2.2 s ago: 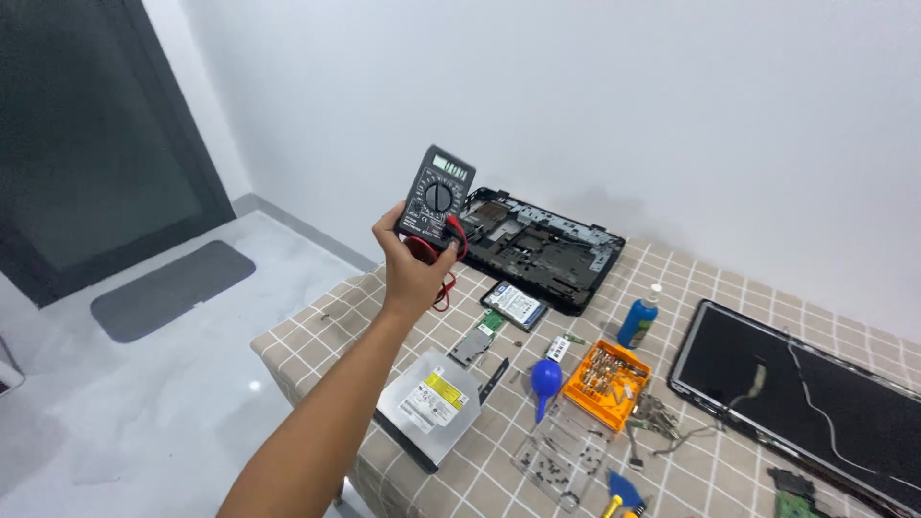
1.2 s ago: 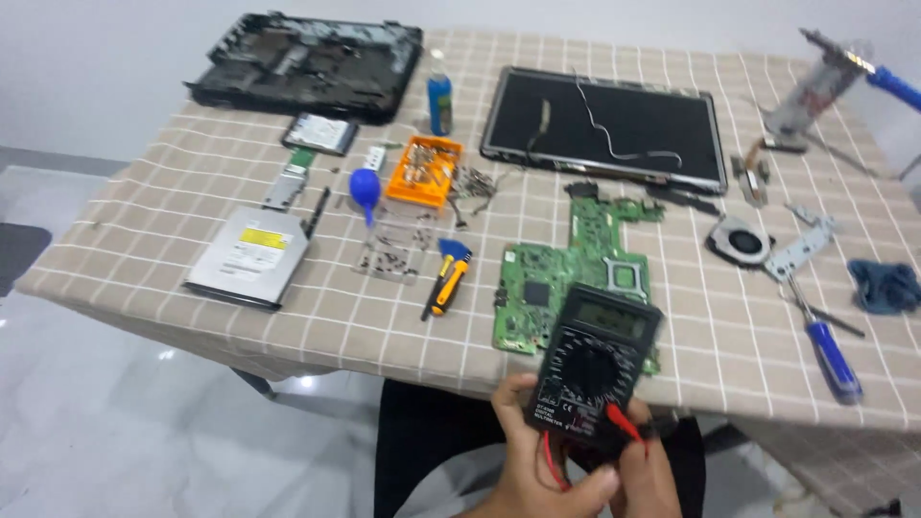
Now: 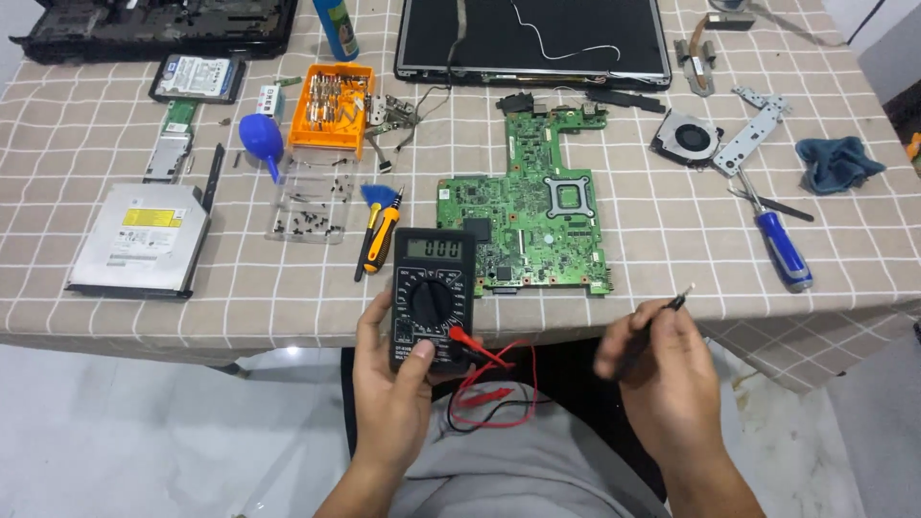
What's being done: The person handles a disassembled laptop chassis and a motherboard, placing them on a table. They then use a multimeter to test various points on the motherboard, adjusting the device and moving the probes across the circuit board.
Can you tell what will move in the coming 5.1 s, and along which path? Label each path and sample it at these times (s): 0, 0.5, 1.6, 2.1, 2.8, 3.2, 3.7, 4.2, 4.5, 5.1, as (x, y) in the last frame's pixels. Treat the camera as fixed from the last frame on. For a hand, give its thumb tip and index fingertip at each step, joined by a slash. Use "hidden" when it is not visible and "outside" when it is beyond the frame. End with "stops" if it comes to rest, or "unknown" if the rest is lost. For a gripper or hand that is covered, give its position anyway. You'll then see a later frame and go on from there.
black digital multimeter: (433, 299) (454, 288) (433, 230) (387, 297) (262, 293) (369, 236) (368, 298) (405, 238) (421, 228) (462, 216)
red test probe with lead: (485, 397) (485, 397) (526, 414) (839, 350) (753, 374) (552, 409) stops
black test probe with lead: (651, 328) (637, 330) (572, 356) (851, 361) (817, 360) (664, 401) (641, 389) (629, 254) (633, 251) (650, 246)
green laptop motherboard: (532, 216) (532, 216) (532, 216) (532, 216) (532, 216) (532, 216) (532, 216) (532, 216) (533, 212) (572, 208)
left hand: (426, 341)/(394, 291) (453, 332)/(440, 283) (451, 295)/(411, 232) (378, 327)/(345, 285) (245, 346)/(239, 284) (378, 301)/(315, 217) (367, 332)/(333, 277) (395, 264)/(379, 224) (407, 245)/(393, 217) (445, 233)/(437, 209)
right hand: (669, 313)/(639, 327) (617, 343)/(576, 328) (551, 372)/(526, 385) (878, 317)/(856, 332) (763, 345)/(755, 332) (622, 408)/(619, 404) (617, 393)/(602, 374) (592, 277)/(611, 205) (624, 265)/(645, 205) (656, 253)/(662, 202)

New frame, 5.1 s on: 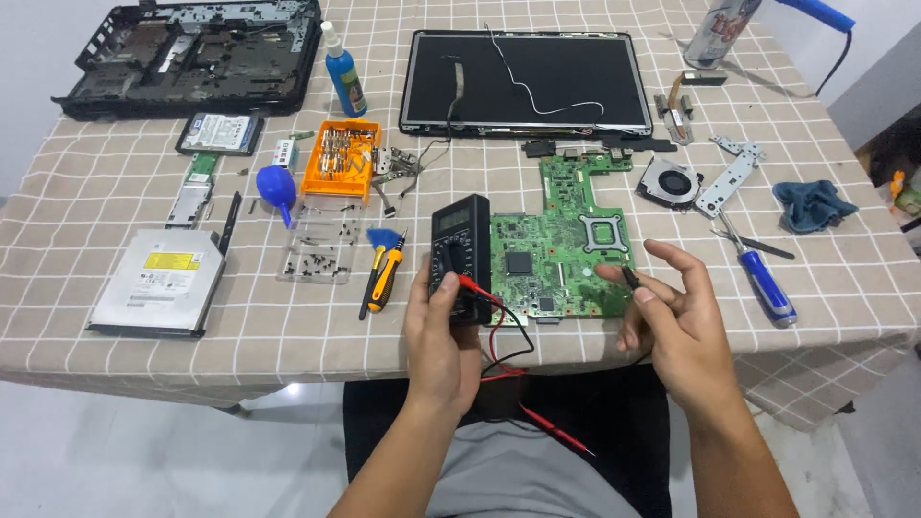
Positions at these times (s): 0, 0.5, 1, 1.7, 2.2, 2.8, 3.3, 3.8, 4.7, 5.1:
black digital multimeter: (460, 259) (435, 262) (442, 267) stops
red test probe with lead: (555, 430) (555, 430) (555, 430) (555, 430) (555, 430) (555, 430) (555, 430) (500, 426) (591, 435) (607, 470)
black test probe with lead: (636, 286) (620, 306) (593, 327) (535, 339) (505, 332) (462, 352) (329, 408) (379, 426) (469, 458) (498, 472)
left hand: (445, 277)/(438, 254) (460, 286)/(407, 238) (459, 285)/(408, 247) (514, 334)/(517, 316) (438, 322)/(439, 312) (440, 353)/(437, 329) (312, 418)/(352, 370) (392, 444)/(430, 446) (499, 441)/(512, 444) (528, 470)/(532, 407)
right hand: (641, 293)/(645, 246) (623, 297)/(604, 264) (586, 311)/(575, 295) (543, 346)/(543, 311) (586, 358)/(574, 353) (554, 391)/(546, 382) (537, 452)/(525, 429) (523, 426)/(504, 411) (614, 437)/(613, 424) (629, 455)/(625, 451)

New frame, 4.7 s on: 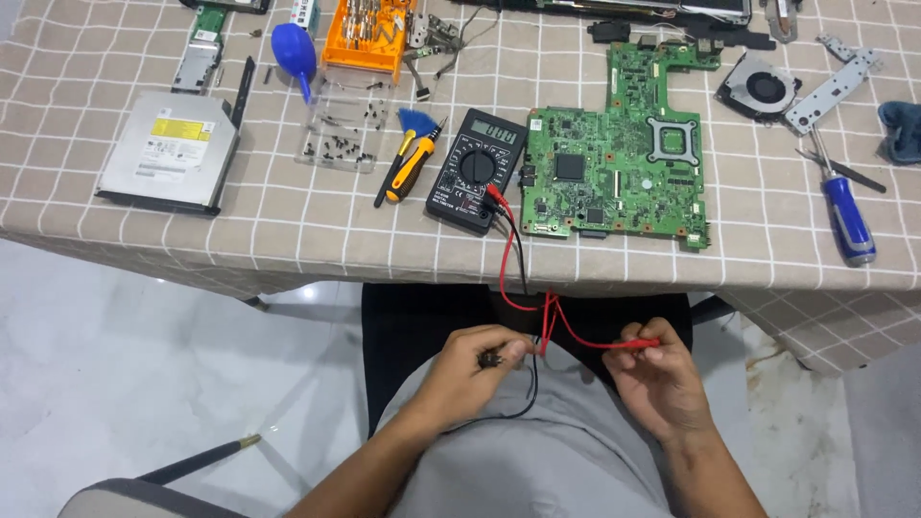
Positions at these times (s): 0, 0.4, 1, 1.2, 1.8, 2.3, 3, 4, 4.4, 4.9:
red test probe with lead: (638, 344) (655, 380) (671, 327) (682, 309) (614, 331) (556, 350) (542, 340) (520, 378) (540, 359) (536, 360)
black test probe with lead: (491, 358) (519, 375) (502, 351) (496, 352) (504, 356) (509, 359) (481, 356) (491, 352) (476, 341) (492, 368)
left hand: (525, 345)/(536, 350) (551, 376)/(562, 316) (543, 342)/(565, 339) (539, 352)/(563, 345) (548, 338)/(547, 351) (557, 359)/(531, 369) (525, 339)/(513, 375) (529, 341)/(500, 369) (504, 309)/(491, 331) (523, 328)/(490, 351)
right hand: (644, 355)/(645, 342) (663, 372)/(659, 367) (680, 334)/(686, 327) (695, 322)/(709, 301) (632, 353)/(633, 346) (582, 370)/(572, 359) (558, 353)/(530, 313) (548, 320)/(545, 328) (566, 320)/(561, 331) (553, 326)/(548, 326)

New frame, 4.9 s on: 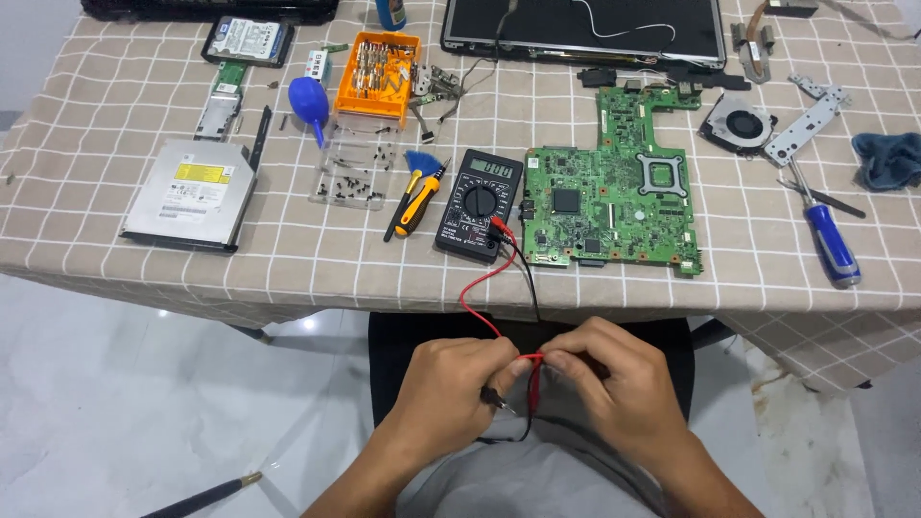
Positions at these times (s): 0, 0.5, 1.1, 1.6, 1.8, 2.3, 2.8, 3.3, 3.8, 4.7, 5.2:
red test probe with lead: (535, 388) (719, 367) (836, 309) (755, 186) (735, 199) (702, 272) (703, 288) (699, 295) (683, 306) (512, 232) (508, 216)
black test probe with lead: (494, 397) (391, 342) (446, 308) (551, 252) (582, 249) (634, 264) (639, 272) (624, 285) (620, 291) (437, 247) (439, 227)
left hand: (522, 358)/(491, 381) (425, 303)/(420, 327) (468, 354)/(460, 273) (542, 266)/(545, 254) (569, 258)/(572, 245) (636, 265)/(635, 251) (643, 275)/(637, 258) (612, 280)/(609, 281) (593, 287)/(594, 293) (419, 254)/(425, 244) (416, 233)/(428, 226)
right hand: (551, 355)/(546, 356) (698, 372)/(691, 362) (824, 305)/(830, 299) (807, 189)/(801, 171) (782, 180)/(768, 178) (671, 263)/(669, 257) (672, 267)/(671, 277) (671, 294)/(676, 280) (658, 293)/(644, 275) (506, 250)/(517, 201) (480, 246)/(485, 202)

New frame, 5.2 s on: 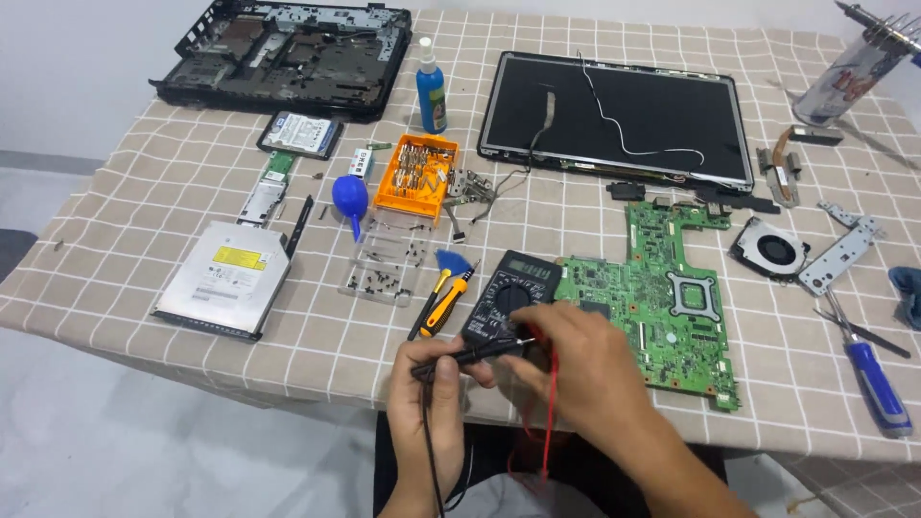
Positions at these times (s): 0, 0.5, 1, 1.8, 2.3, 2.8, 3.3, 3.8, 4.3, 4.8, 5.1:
black digital multimeter: (512, 301) (513, 240) stops
red test probe with lead: (537, 335) (539, 254) (674, 212) (674, 214) (636, 222) (631, 225) (633, 235) (637, 242) (637, 246) (637, 253) (636, 257)
black test probe with lead: (469, 354) (508, 282) (530, 271) (615, 275) (605, 274) (601, 277) (600, 282) (599, 281) (597, 276) (595, 291) (596, 293)
left hand: (446, 361)/(458, 349) (496, 284)/(499, 280) (536, 276)/(532, 266) (637, 288)/(599, 294) (621, 291)/(605, 307) (619, 299)/(602, 313) (622, 305)/(607, 321) (619, 304)/(611, 318) (619, 299)/(614, 311) (612, 334)/(629, 333) (617, 336)/(626, 338)
right hand: (506, 363)/(514, 319) (536, 296)/(528, 254) (657, 200)/(626, 206) (657, 226)/(677, 196) (629, 235)/(630, 199) (621, 240)/(621, 205) (623, 249)/(620, 230) (627, 252)/(629, 242) (626, 258)/(631, 247) (630, 263)/(633, 257) (628, 270)/(631, 259)

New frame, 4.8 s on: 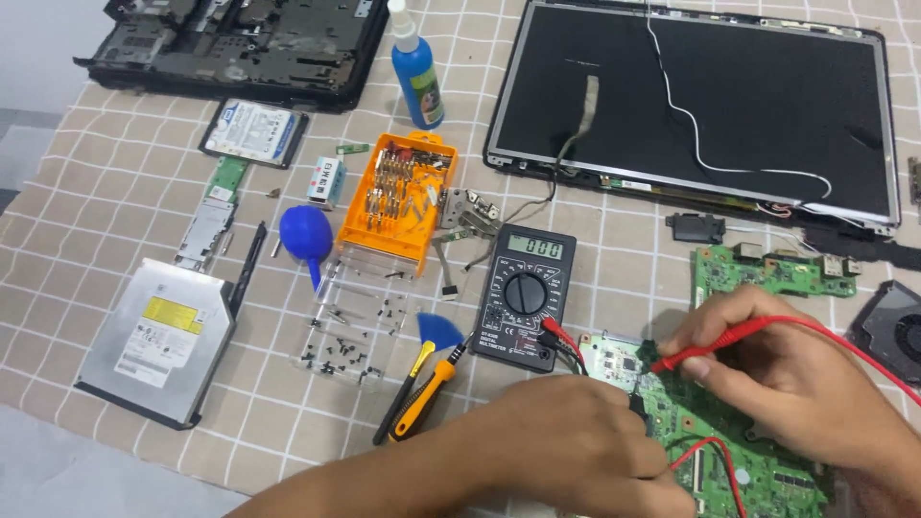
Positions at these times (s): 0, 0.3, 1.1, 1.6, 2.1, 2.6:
left hand: (657, 482)/(685, 497) (663, 487)/(679, 495) (656, 463)/(674, 495) (663, 466)/(672, 501) stops

